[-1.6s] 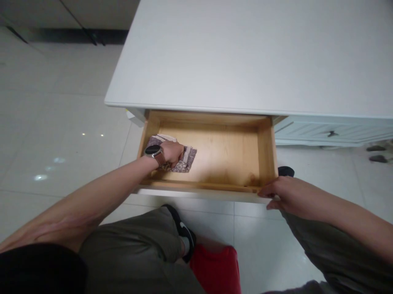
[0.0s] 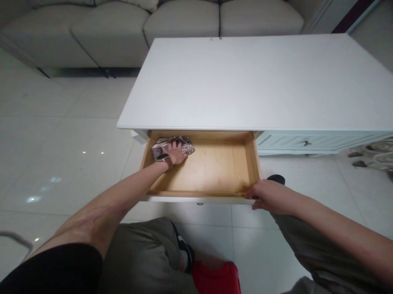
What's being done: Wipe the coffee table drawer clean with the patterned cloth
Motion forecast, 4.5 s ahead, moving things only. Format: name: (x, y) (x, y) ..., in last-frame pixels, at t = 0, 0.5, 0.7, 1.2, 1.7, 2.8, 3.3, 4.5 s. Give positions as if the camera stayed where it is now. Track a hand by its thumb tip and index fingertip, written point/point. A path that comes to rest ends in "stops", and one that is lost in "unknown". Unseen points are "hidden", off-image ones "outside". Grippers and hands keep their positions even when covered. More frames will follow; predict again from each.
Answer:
patterned cloth: hidden (211, 149) (229, 151) (229, 163) hidden (228, 168) (180, 149) (171, 154)

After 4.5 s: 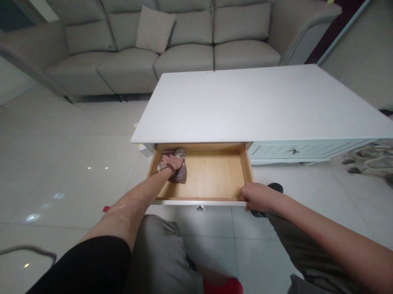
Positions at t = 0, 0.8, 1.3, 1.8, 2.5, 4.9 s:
patterned cloth: (174, 165) (209, 165) (178, 160) (177, 178) (180, 166) hidden
left hand: (183, 157)/(169, 155) (214, 179)/(219, 163) (177, 172)/(180, 158) (173, 192)/(174, 181) (182, 175)/(182, 167) unknown

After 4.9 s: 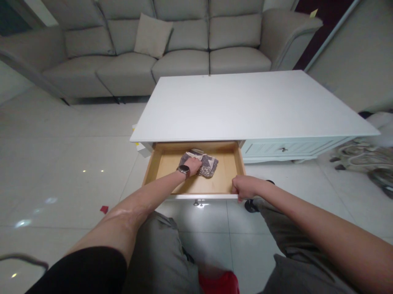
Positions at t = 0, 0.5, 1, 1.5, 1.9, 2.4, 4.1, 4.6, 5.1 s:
patterned cloth: hidden (211, 160) (221, 168) (213, 157) (221, 168) (220, 157) (174, 165) (191, 166) (219, 173)

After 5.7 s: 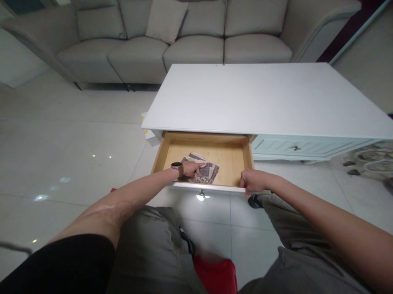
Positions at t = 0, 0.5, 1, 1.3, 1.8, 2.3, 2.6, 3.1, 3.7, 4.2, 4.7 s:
patterned cloth: (200, 169) (180, 156) (194, 153) (203, 152) (211, 166) (191, 155) (180, 150) stops
left hand: (193, 180)/(201, 177) (178, 164)/(182, 160) unknown

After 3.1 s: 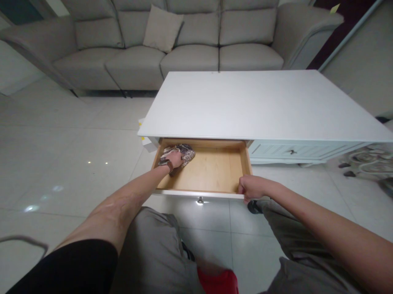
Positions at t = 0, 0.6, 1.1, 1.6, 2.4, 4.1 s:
patterned cloth: (177, 155) (177, 155) (177, 155) (177, 155) (177, 155) (224, 160)
left hand: (184, 161)/(184, 157) (185, 161)/(184, 157) (185, 160)/(184, 157) (185, 161)/(184, 158) (185, 160)/(183, 158) (232, 160)/(230, 159)

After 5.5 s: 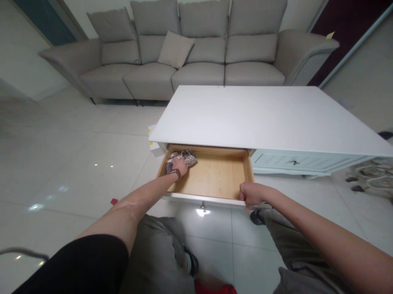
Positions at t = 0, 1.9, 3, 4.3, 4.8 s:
patterned cloth: (182, 160) hidden (237, 161) (189, 161) (185, 156)

